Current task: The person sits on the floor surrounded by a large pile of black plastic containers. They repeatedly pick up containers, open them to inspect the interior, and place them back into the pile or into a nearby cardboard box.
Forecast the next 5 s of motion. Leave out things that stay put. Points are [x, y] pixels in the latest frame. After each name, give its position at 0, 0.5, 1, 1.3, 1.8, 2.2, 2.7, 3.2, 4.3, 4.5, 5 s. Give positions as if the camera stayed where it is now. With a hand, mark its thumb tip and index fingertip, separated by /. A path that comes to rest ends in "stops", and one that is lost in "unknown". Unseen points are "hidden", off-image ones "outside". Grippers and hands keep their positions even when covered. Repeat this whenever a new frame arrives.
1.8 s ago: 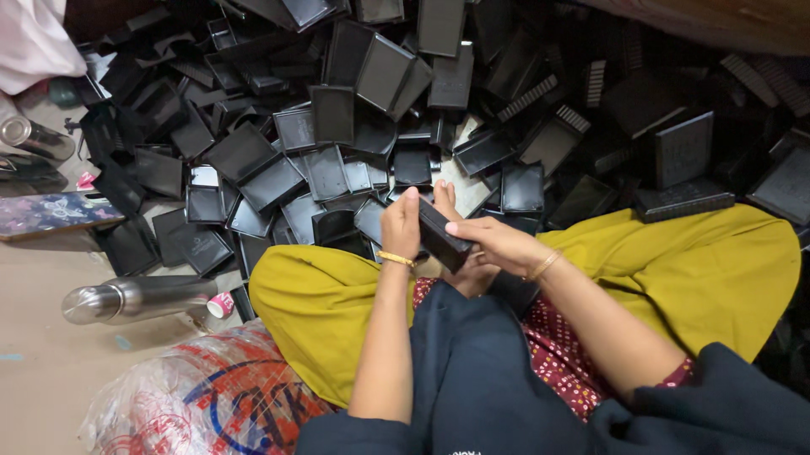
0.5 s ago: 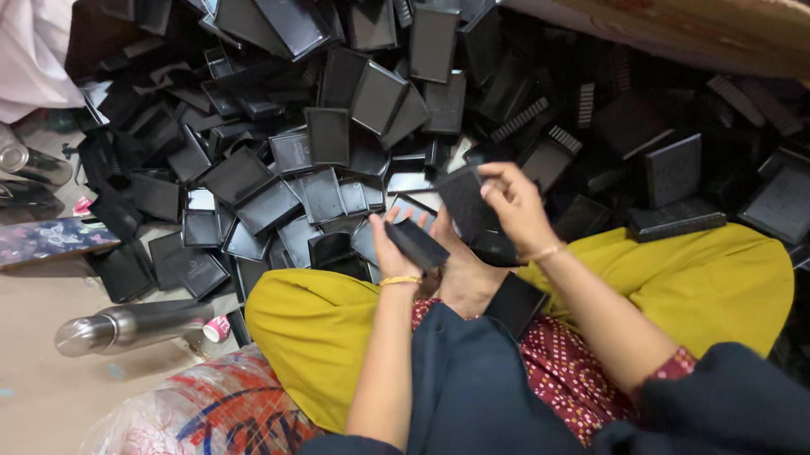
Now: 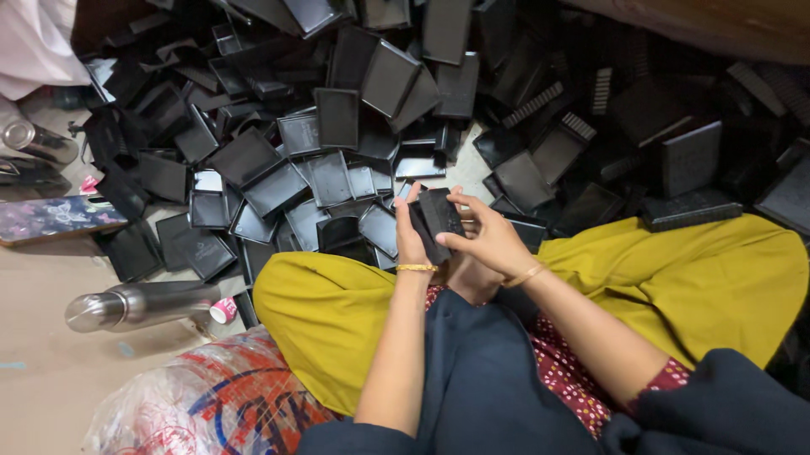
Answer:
black plastic case tray: [425, 233] [434, 233] [668, 33] hidden hidden hidden hidden hidden hidden hidden hidden
black plastic case lid: [440, 219] [443, 225] [675, 28] hidden hidden hidden hidden hidden hidden hidden hidden
black plastic case tray: hidden [410, 194] [416, 188] [420, 184] [432, 222] [418, 222] [427, 242] [684, 37] hidden hidden hidden
black plastic case lid: [525, 234] [525, 234] [525, 234] [525, 234] [478, 166] [431, 213] [433, 233] [704, 39] hidden hidden hidden
black plastic case tray: [378, 227] [378, 227] [378, 227] [378, 227] [378, 227] [378, 227] [378, 227] [378, 227] [422, 223] [438, 226] [420, 222]
black plastic case lid: hidden hidden hidden hidden [487, 208] [487, 208] [487, 208] [487, 208] [446, 220] [447, 225] [450, 216]
left hand: [396, 200]/[422, 181] [405, 196]/[426, 198] [432, 188]/[440, 180] [407, 171]/[403, 164] [388, 196]/[415, 178] [374, 204]/[403, 179] [397, 190]/[403, 201] [436, 241]/[429, 209] [395, 193]/[418, 175] [417, 194]/[423, 176] [389, 194]/[412, 175]
right hand: [442, 242]/[449, 197] [448, 237]/[437, 225] [634, 95]/[606, 87] [504, 201]/[509, 182] [488, 177]/[504, 129] [433, 242]/[445, 199] [446, 252]/[439, 238] [677, 83]/[638, 82] [450, 230]/[455, 213] [452, 235]/[456, 214] [453, 237]/[458, 206]

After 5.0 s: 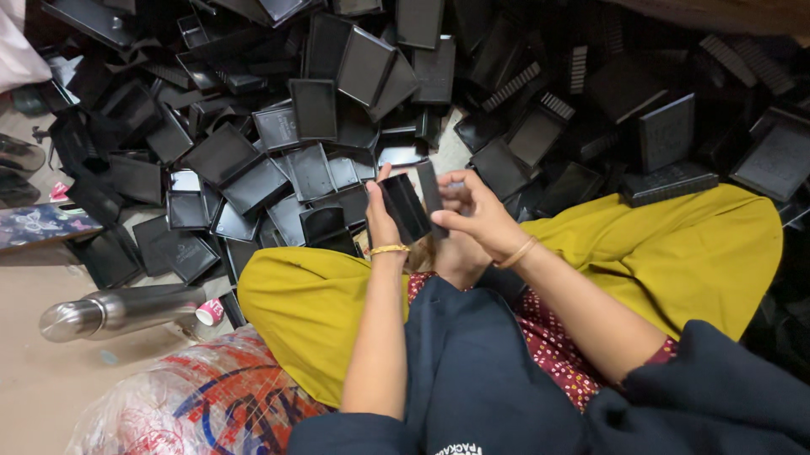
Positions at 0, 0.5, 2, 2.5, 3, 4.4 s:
black plastic case tray: hidden hidden [484, 220] [435, 210] [450, 201] outside
black plastic case lid: hidden hidden hidden [497, 147] [464, 193] outside
left hand: [371, 181]/[394, 161] [391, 185]/[414, 165] [465, 195]/[464, 189] [410, 187]/[412, 167] [402, 161]/[442, 149] [373, 172]/[367, 166]
right hand: [437, 220]/[440, 189] [429, 232]/[432, 192] [543, 97]/[577, 68] [522, 178]/[534, 133] [465, 239]/[478, 169] [678, 45]/[654, 41]

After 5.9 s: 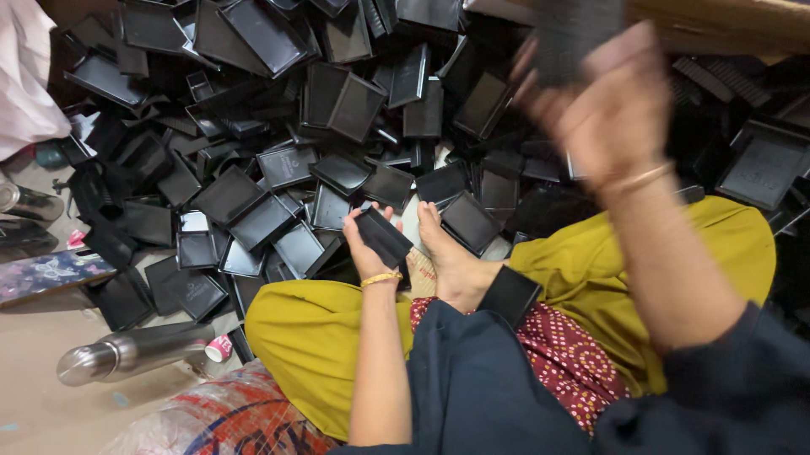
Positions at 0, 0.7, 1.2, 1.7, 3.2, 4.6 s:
black plastic case tray: [382, 236] [389, 240] [389, 239] [394, 239] [416, 227] hidden
left hand: [347, 220]/[362, 211] [346, 224]/[368, 206] [347, 224]/[368, 210] [352, 222]/[374, 208] [376, 201]/[405, 188] [361, 206]/[379, 177]
right hand: [595, 63]/[567, 60] [507, 61]/[500, 43] [463, 225]/[459, 183] outside [437, 248]/[426, 210] [497, 207]/[497, 180]

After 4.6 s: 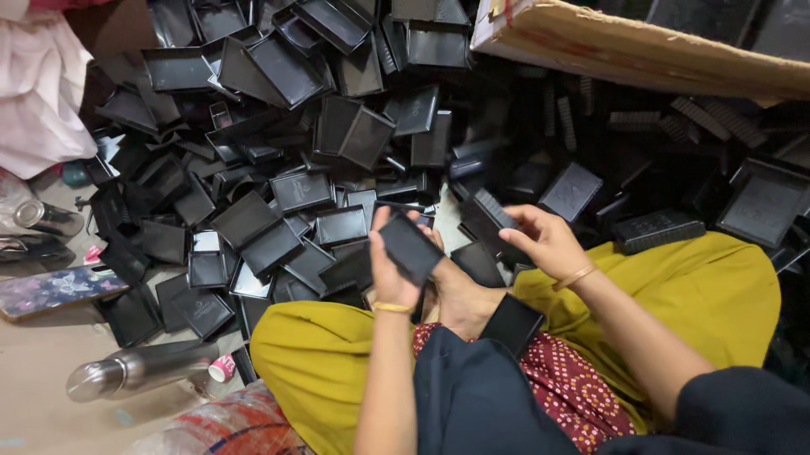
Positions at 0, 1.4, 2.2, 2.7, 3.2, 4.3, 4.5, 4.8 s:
black plastic case tray: [410, 246] [424, 231] hidden hidden hidden hidden hidden hidden
black plastic case lid: [494, 221] [433, 224] hidden hidden hidden hidden hidden hidden
black plastic case tray: hidden hidden [400, 218] [425, 251] [425, 240] [433, 271] [450, 232] hidden
black plastic case lid: hidden hidden hidden [472, 239] [453, 253] [437, 260] [455, 223] hidden
left hand: [369, 234]/[387, 207] [388, 214]/[388, 217] [392, 219]/[375, 196] [390, 224]/[413, 204] [388, 229]/[416, 208] [393, 229]/[397, 247] [400, 212]/[416, 209] [476, 176]/[467, 182]
right hand: [502, 239]/[502, 212] [453, 236]/[478, 231] [501, 176]/[500, 158] [474, 211]/[471, 190] [444, 268]/[453, 219] [444, 278]/[444, 258] [467, 243]/[487, 232] [557, 139]/[554, 128]

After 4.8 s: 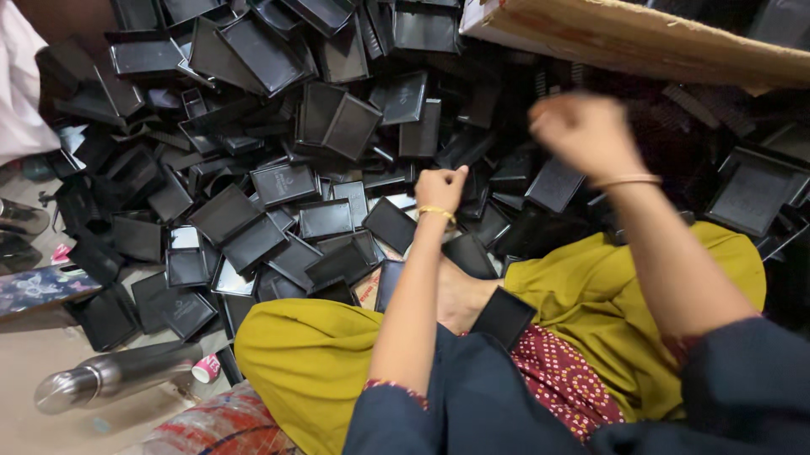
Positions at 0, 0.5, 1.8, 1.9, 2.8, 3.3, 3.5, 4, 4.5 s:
black plastic case tray: hidden [401, 240] [588, 60] hidden hidden hidden hidden hidden hidden
black plastic case tray: [390, 225] [390, 225] [390, 225] [390, 225] [415, 250] [423, 246] [426, 260] hidden hidden
black plastic case tray: hidden hidden hidden hidden [338, 279] [338, 279] [338, 279] [364, 259] [389, 241]
left hand: [465, 166]/[456, 172] [367, 216]/[389, 202] [391, 207]/[370, 195] [390, 223]/[366, 209] [371, 216]/[394, 196] [384, 214]/[424, 203] [381, 216]/[391, 226] [352, 244]/[347, 232] [359, 236]/[366, 200]
right hand: [550, 128]/[546, 117] [509, 207]/[505, 186] [614, 121]/[619, 115] [687, 78]/[677, 68] [440, 283]/[441, 216] [443, 272]/[433, 229] [438, 277]/[434, 258] [668, 102]/[647, 99] [494, 238]/[510, 191]

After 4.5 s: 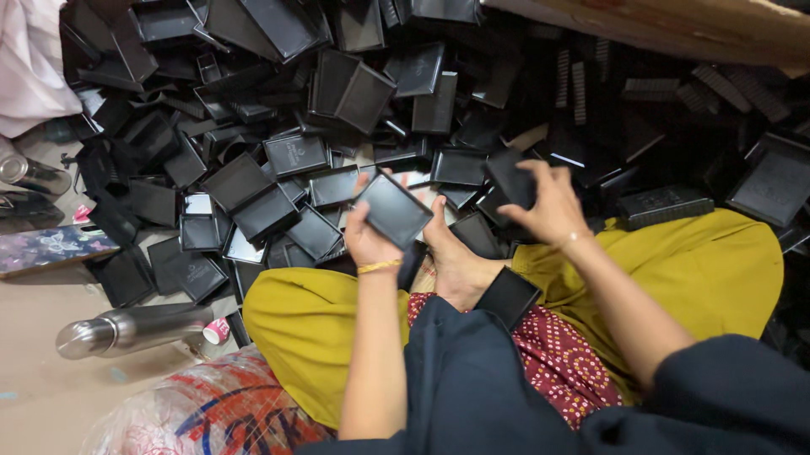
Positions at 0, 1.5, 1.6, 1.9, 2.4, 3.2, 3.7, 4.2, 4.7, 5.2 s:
black plastic case tray: [392, 210] [675, 31] hidden hidden hidden hidden hidden hidden hidden hidden
black plastic case lid: [510, 179] [682, 26] hidden hidden hidden hidden hidden hidden hidden hidden
black plastic case tray: hidden [391, 213] [391, 213] [394, 211] [374, 225] [422, 221] [440, 248] hidden hidden hidden
black plastic case lid: hidden [505, 197] [505, 197] [522, 191] [445, 254] [435, 215] [445, 235] hidden hidden hidden
cardboard box: [664, 25] [664, 25] [664, 25] [664, 25] [664, 25] [664, 25] [664, 25] [664, 25] [687, 3] [636, 33]
left hand: [364, 205]/[372, 171] [382, 182]/[380, 176] [384, 190]/[380, 181] [380, 196]/[370, 185] [329, 210]/[354, 191] [381, 201]/[404, 173] [418, 202]/[410, 214] [364, 202]/[369, 188] [354, 212]/[354, 205] [371, 206]/[368, 197]
right hand: [500, 215]/[519, 168] [672, 68]/[635, 68] [683, 66]/[646, 51] [470, 202]/[471, 181] [455, 251]/[464, 236] [423, 247]/[443, 187] [450, 236]/[438, 237] [771, 9]/[758, 21] [751, 45]/[766, 22] unknown

